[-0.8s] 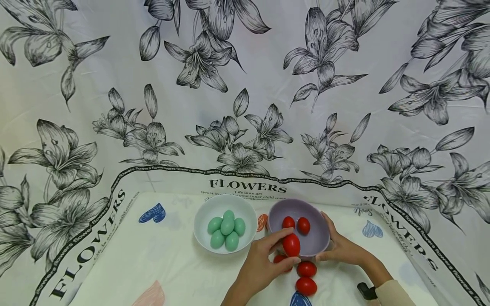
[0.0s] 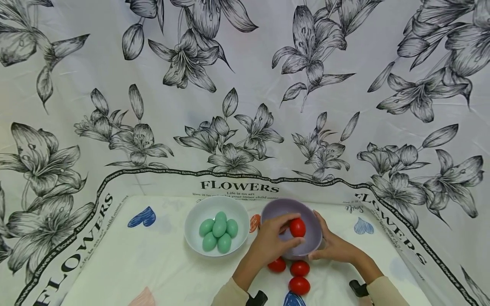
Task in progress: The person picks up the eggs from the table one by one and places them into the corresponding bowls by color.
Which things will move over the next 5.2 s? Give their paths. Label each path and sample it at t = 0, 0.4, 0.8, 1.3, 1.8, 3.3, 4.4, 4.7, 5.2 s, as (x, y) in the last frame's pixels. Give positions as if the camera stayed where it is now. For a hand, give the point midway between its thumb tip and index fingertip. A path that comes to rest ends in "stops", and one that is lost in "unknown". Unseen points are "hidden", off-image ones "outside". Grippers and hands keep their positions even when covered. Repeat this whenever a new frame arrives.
red egg: (297, 227) (298, 230) (297, 234) (300, 237) stops
left hand: (298, 230) (298, 232) (298, 237) (300, 241) (302, 242) (300, 241) (293, 265) (292, 288) (303, 292)

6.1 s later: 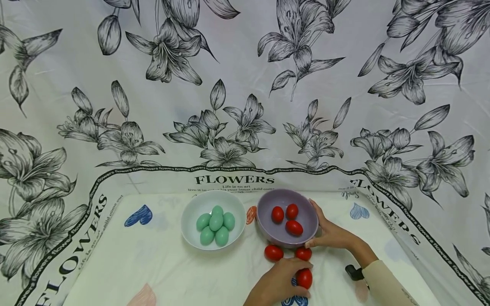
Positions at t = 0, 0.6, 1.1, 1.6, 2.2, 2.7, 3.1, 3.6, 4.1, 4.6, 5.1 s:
red egg: (304, 279) (303, 278) (284, 254) (266, 226) (277, 212) (286, 219) (286, 224) stops
left hand: (310, 285) (309, 283) (286, 257) (266, 228) (278, 213) (288, 221) (287, 227) stops

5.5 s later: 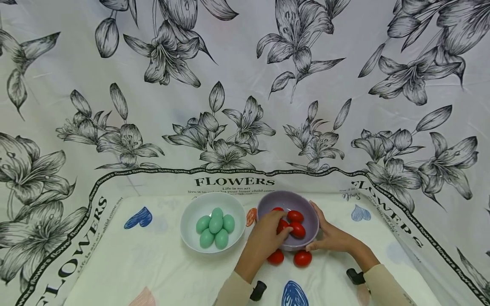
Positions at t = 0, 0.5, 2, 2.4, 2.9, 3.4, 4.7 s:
red egg: (276, 257) (276, 257) (270, 257) (267, 252) (252, 229) (255, 210) (274, 219)
left hand: (285, 224) (260, 245) (269, 253) (265, 247) (251, 227) (254, 210) (274, 221)

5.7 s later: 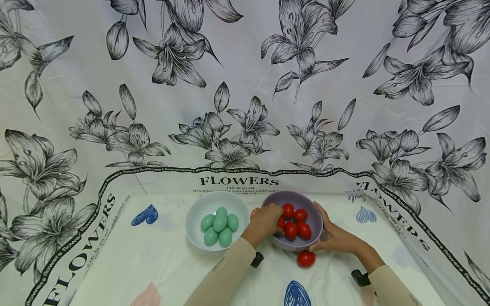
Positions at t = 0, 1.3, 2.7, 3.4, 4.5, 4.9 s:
red egg: (306, 258) (315, 272) (306, 275) (287, 235) (280, 205) (278, 208)
left hand: (277, 230) (301, 271) (306, 281) (286, 240) (280, 208) (278, 211)

